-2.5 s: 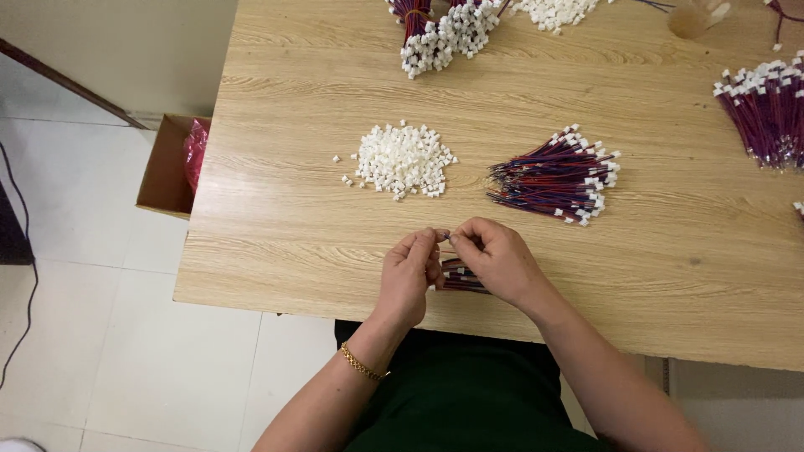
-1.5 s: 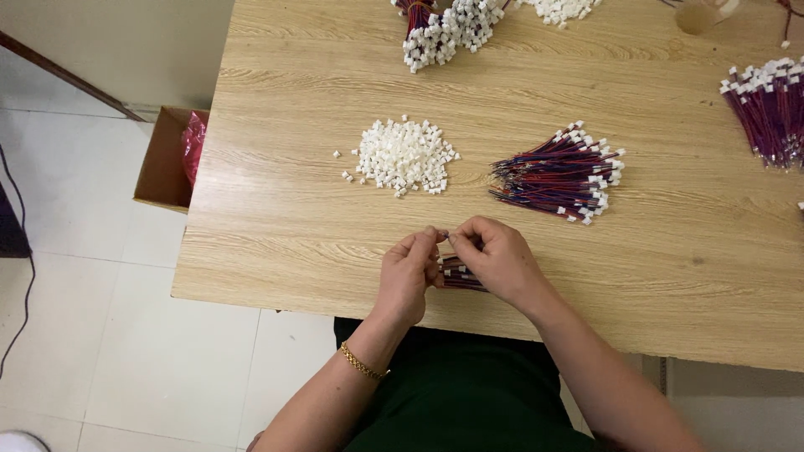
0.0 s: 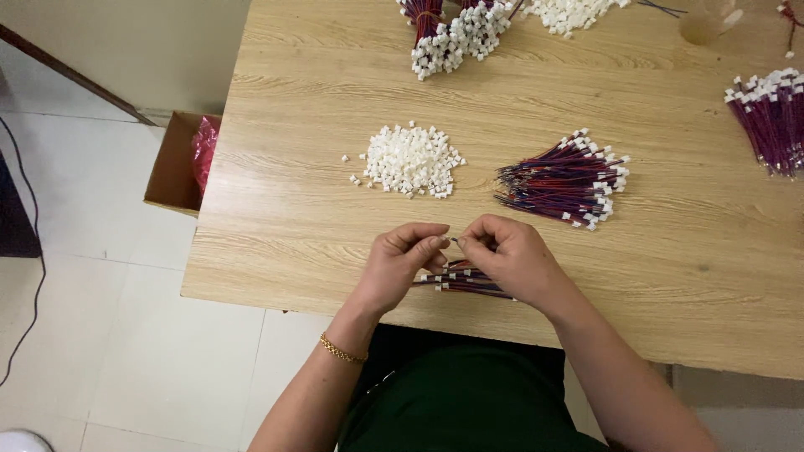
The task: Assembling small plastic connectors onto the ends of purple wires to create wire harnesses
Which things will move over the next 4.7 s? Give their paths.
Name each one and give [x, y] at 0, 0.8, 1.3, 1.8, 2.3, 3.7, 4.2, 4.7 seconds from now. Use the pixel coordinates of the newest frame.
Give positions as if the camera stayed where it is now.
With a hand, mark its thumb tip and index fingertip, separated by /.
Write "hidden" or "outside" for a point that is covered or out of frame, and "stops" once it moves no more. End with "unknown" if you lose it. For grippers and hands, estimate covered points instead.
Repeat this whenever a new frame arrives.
purple wire pair with white plug: [457, 241] [459, 244] [459, 246] [457, 248] [451, 245] [473, 241] [476, 250] [483, 253]
purple wire pair with white plug: hidden hidden hidden hidden hidden hidden [525, 206] [511, 195]
right hand: [466, 248]/[465, 252] [463, 250]/[467, 255] [465, 251]/[469, 255] [456, 249]/[462, 253] [452, 245]/[451, 245] [514, 232]/[514, 219] [552, 223]/[569, 216] [543, 217]/[553, 206]

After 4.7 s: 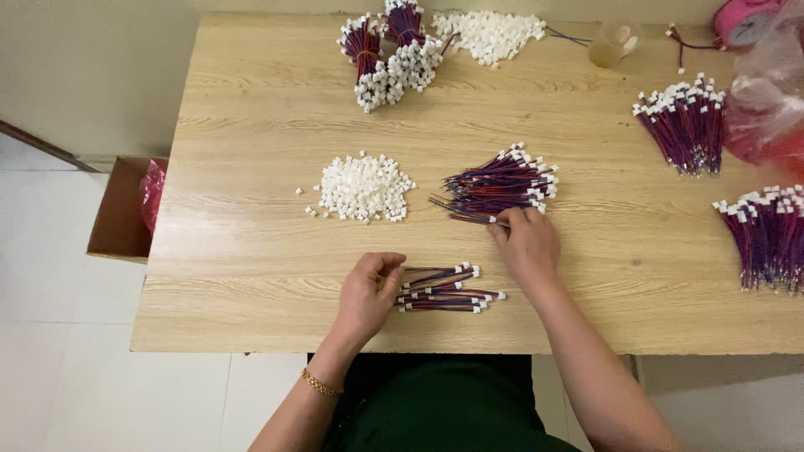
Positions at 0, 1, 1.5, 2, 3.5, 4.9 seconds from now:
purple wire pair with white plug: [462, 212] [430, 262] [442, 243] [419, 260] [414, 268] [416, 259]
left hand: [399, 270]/[402, 260] [427, 262]/[434, 259] [406, 262]/[412, 264] [410, 263]/[414, 267] [393, 258]/[389, 248] [400, 261]/[405, 248]
right hand: [493, 230]/[501, 219] [452, 249]/[447, 220] [477, 222]/[476, 225] [422, 258]/[420, 250] [422, 264]/[422, 262] [418, 263]/[423, 268]

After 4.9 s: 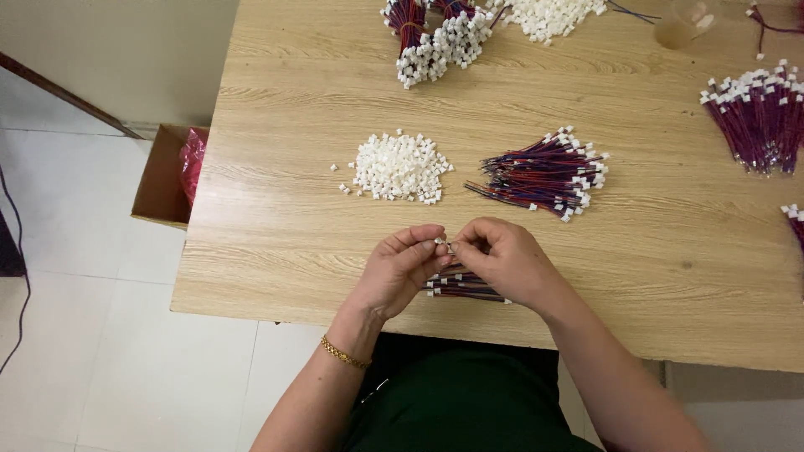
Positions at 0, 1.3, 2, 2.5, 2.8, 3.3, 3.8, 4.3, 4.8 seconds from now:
left hand: [433, 245]/[440, 232] [438, 242]/[446, 234] [428, 235]/[434, 227] [430, 235]/[437, 225] [431, 235]/[437, 225] [432, 235]/[438, 226] [437, 240]/[443, 232] [419, 249]/[423, 240] [426, 240]/[430, 222]
right hand: [454, 249]/[458, 255] [451, 244]/[457, 252] [446, 239]/[443, 241] [450, 236]/[457, 241] [453, 234]/[462, 241] [452, 234]/[461, 242] [449, 238]/[458, 244] [525, 217]/[533, 208] [515, 221]/[520, 213]

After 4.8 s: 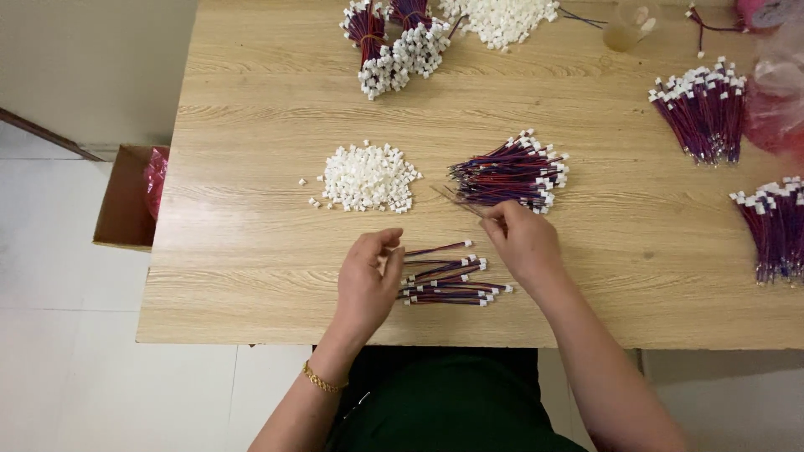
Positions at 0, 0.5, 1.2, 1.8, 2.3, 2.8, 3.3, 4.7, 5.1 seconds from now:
purple wire pair with white plug: [462, 205] [451, 240] [437, 229] [431, 238] [425, 238] [452, 231] [461, 226] [454, 235] [456, 235]
left hand: [398, 250]/[401, 232] [450, 245]/[452, 232] [398, 242]/[403, 244] [396, 233]/[409, 241] [405, 243]/[410, 247] [398, 241]/[395, 231] [400, 216]/[399, 213] [411, 256]/[417, 247] [412, 255]/[419, 247]
right hand: [485, 225]/[489, 217] [456, 242]/[457, 224] [455, 223]/[453, 207] [438, 235]/[437, 237] [429, 236]/[425, 239] [428, 247]/[431, 248] [445, 243]/[445, 246] [429, 262]/[439, 265] [433, 259]/[441, 262]

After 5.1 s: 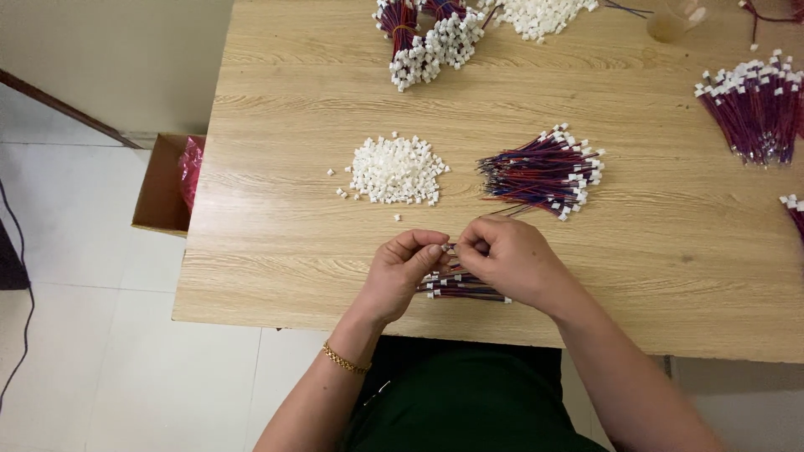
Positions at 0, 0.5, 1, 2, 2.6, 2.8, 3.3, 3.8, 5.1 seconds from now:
purple wire pair with white plug: [484, 230] [484, 229] [482, 230] [450, 235] [450, 235] [451, 238] [459, 243] [461, 240] hidden
small white plastic connector: [445, 247] [444, 247] [447, 248] [431, 237] [435, 237] hidden hidden hidden hidden
left hand: [438, 248]/[444, 240] [437, 246]/[445, 238] [441, 248]/[447, 240] [426, 237]/[433, 230] [430, 239]/[435, 231] [433, 242]/[439, 233] [423, 243]/[426, 237] [433, 238]/[438, 226] [487, 226]/[482, 183]
right hand: [460, 252]/[468, 256] [456, 255]/[465, 257] [456, 250]/[463, 254] [447, 245]/[456, 247] [450, 238]/[459, 244] [444, 238]/[452, 244] [549, 215]/[549, 202] [536, 203]/[536, 197] [552, 181]/[550, 181]

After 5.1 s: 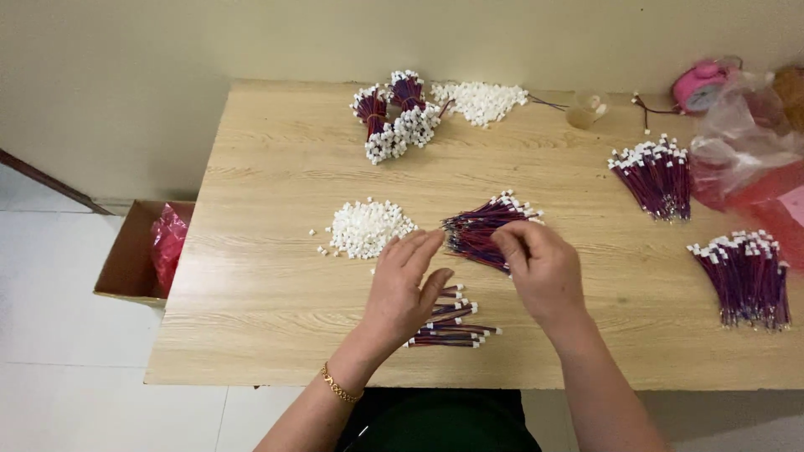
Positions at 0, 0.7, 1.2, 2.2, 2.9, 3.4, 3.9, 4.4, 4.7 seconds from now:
purple wire pair with white plug: [475, 236] [437, 265] [450, 266] [436, 285] [432, 275] [428, 282] [415, 294] [426, 282] [424, 284]
small white plastic connector: [373, 270] [373, 270] [373, 270] [373, 270] [373, 270] [373, 270] [373, 270] [392, 276] [405, 280]
left hand: [450, 271]/[444, 235] [442, 271]/[446, 272] [455, 271]/[460, 273] [433, 288]/[433, 291] [424, 278]/[427, 283] [416, 285]/[421, 293] [400, 293]/[402, 295] [376, 273]/[373, 273] [403, 284]/[405, 276]
right hand: [498, 232]/[498, 233] [477, 292]/[472, 274] [456, 271]/[453, 245] [442, 281]/[442, 283] [444, 271]/[440, 274] [437, 280]/[437, 273] [420, 296]/[419, 297] [431, 284]/[432, 287] [430, 287]/[430, 290]

